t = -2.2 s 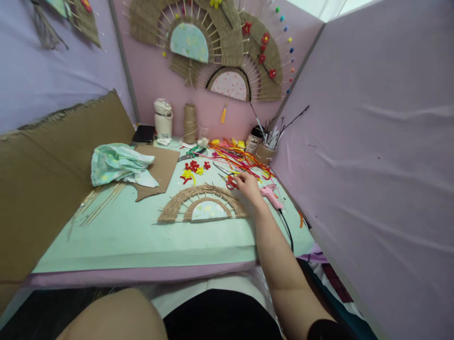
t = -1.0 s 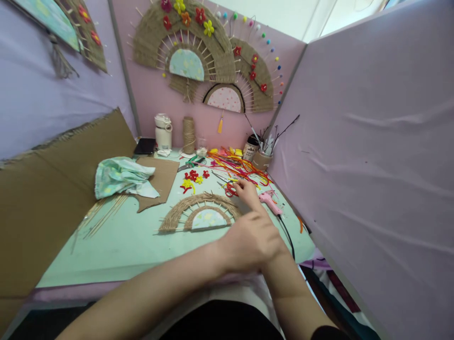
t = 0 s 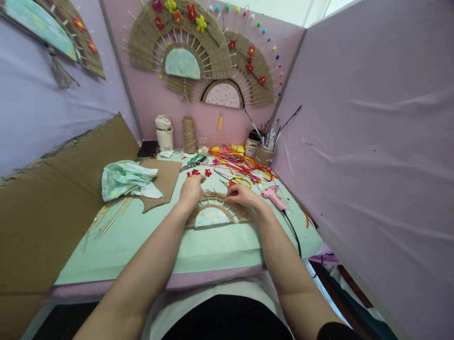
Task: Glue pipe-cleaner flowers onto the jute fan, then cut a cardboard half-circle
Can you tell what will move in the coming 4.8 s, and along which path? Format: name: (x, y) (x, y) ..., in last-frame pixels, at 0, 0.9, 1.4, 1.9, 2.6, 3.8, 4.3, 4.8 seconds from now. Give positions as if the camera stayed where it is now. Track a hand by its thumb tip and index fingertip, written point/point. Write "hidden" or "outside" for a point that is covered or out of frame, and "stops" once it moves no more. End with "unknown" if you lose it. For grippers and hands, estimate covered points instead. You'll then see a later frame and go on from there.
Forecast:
thin branching brown twig: (217, 194) (217, 195) (224, 177) (226, 177) (226, 177) (218, 192) stops
left hand: (197, 185)/(205, 179) (195, 181)/(199, 178) (196, 181)/(200, 179) (199, 183)/(202, 181) (196, 180)/(199, 181) (202, 191)/(211, 190) stops
right hand: (225, 200)/(228, 200) (226, 200)/(230, 201) (232, 183)/(234, 187) (236, 180)/(236, 185) (235, 181)/(235, 185) (229, 190)/(231, 194) (227, 198)/(230, 200) (227, 198)/(230, 199)

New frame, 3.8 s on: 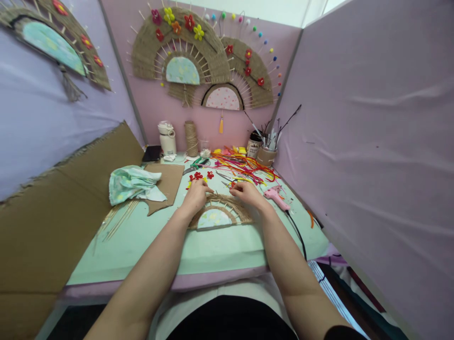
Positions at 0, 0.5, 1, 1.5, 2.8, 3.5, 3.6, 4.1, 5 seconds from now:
green-handled pruning shears: (196, 164) (196, 164) (196, 164) (196, 164) (196, 164) (196, 164) (196, 164) (196, 164) (205, 148)
thin branching brown twig: (220, 194) (221, 196) (221, 196) (218, 196) (216, 193) (221, 178) (213, 174) (184, 170) (176, 170)
left hand: (205, 193)/(214, 192) (207, 194)/(216, 195) (206, 194)/(216, 194) (209, 190)/(215, 189) (206, 188)/(210, 187) (206, 174)/(212, 180) (209, 172)/(217, 180) (189, 171)/(187, 173) (183, 169)/(181, 173)
right hand: (231, 191)/(233, 195) (230, 199)/(232, 201) (229, 200)/(232, 201) (246, 177)/(246, 180) (222, 191)/(223, 189) (219, 166)/(220, 170) (212, 166)/(214, 169) (209, 156)/(206, 158) (204, 155)/(210, 158)

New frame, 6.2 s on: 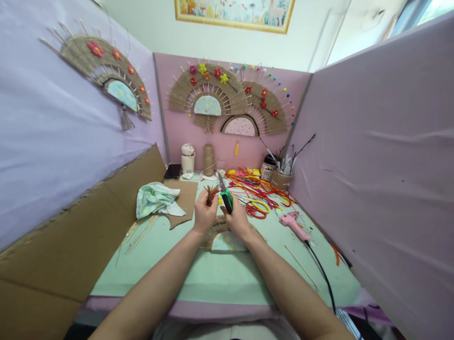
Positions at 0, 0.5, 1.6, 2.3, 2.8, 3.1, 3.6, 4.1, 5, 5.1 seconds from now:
green-handled pruning shears: (226, 195) (233, 193) (221, 198) (221, 201) (227, 198) (227, 196) (223, 198) (223, 200) (254, 200) (254, 202)
thin branching brown twig: (211, 194) (205, 186) (203, 181) (208, 187) (206, 188) (204, 186) (206, 185) (210, 191) (219, 197) (219, 199)
left hand: (219, 197)/(219, 190) (214, 191)/(214, 190) (206, 186)/(206, 187) (211, 192)/(207, 194) (209, 189)/(206, 191) (208, 189)/(204, 190) (208, 190)/(206, 189) (213, 194)/(210, 193) (224, 201)/(219, 200) (226, 203)/(220, 201)
right hand: (222, 207)/(226, 193) (225, 208)/(232, 189) (223, 215)/(228, 192) (225, 217)/(228, 193) (229, 211)/(231, 193) (229, 211)/(233, 192) (227, 213)/(231, 192) (225, 214)/(230, 192) (251, 207)/(263, 198) (251, 208)/(262, 199)

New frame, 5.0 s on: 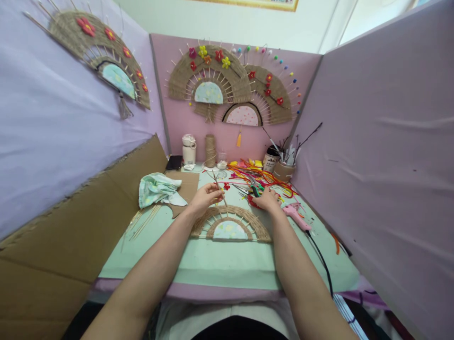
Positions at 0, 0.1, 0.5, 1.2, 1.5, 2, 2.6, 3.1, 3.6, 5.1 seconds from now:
green-handled pruning shears: (255, 191) (255, 192) (254, 191) (258, 194) (258, 194) (258, 194) (258, 194) (258, 194) (255, 193) (257, 202)
thin branching brown twig: (219, 187) (220, 189) (222, 192) (227, 197) (232, 199) (235, 209) (238, 209) (238, 208) (238, 208) (232, 198)
left hand: (225, 191)/(220, 190) (227, 192)/(221, 191) (228, 194)/(223, 193) (233, 197)/(228, 197) (221, 199)/(222, 200) (221, 199)/(223, 197) (225, 206)/(227, 206) (223, 204)/(226, 202) (224, 204)/(227, 203) (219, 197)/(220, 200)
right hand: (252, 197)/(264, 189) (251, 198)/(264, 190) (248, 198)/(261, 188) (233, 202)/(233, 200) (253, 207)/(249, 210) (253, 215)/(250, 217) (253, 214)/(250, 217) (267, 201)/(264, 202) (252, 200)/(260, 186) (264, 215)/(257, 209)

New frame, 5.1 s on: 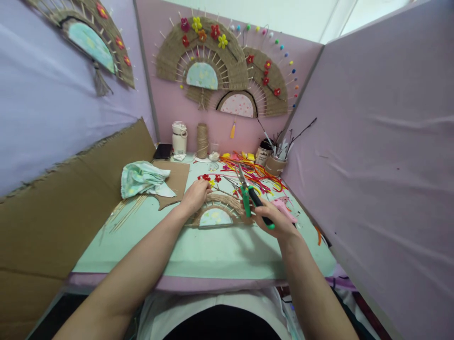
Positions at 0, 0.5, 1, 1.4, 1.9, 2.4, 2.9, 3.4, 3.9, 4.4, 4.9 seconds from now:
green-handled pruning shears: (248, 196) (242, 216) (241, 210) (242, 210) (256, 207) (255, 180) (255, 182) (255, 180) (256, 176) (265, 176) (262, 175)
thin branching brown twig: (223, 191) (223, 184) (224, 184) (225, 187) (224, 191) (223, 198) (224, 198) (222, 198) (235, 193) stops
left hand: (209, 189)/(210, 192) (208, 181)/(208, 184) (213, 184)/(213, 188) (216, 187)/(217, 189) (220, 190)/(220, 192) (217, 195)/(216, 196) (219, 196)/(218, 197) (215, 195)/(215, 195) (233, 194)/(235, 194) (246, 191)/(248, 185) (242, 202)/(238, 196)
right hand: (254, 209)/(247, 203) (250, 227)/(245, 224) (247, 219)/(246, 220) (248, 219)/(247, 219) (254, 216)/(256, 211) (248, 188)/(255, 185) (247, 188)/(255, 185) (247, 187)/(255, 181) (249, 185)/(261, 176) (255, 182)/(269, 174) (252, 183)/(263, 175)

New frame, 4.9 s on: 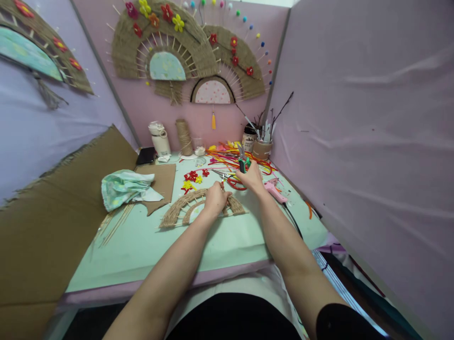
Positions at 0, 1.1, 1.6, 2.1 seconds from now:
left hand: (231, 192)/(226, 188) (236, 207)/(238, 204) (235, 206)/(236, 207) (219, 191)/(221, 191)

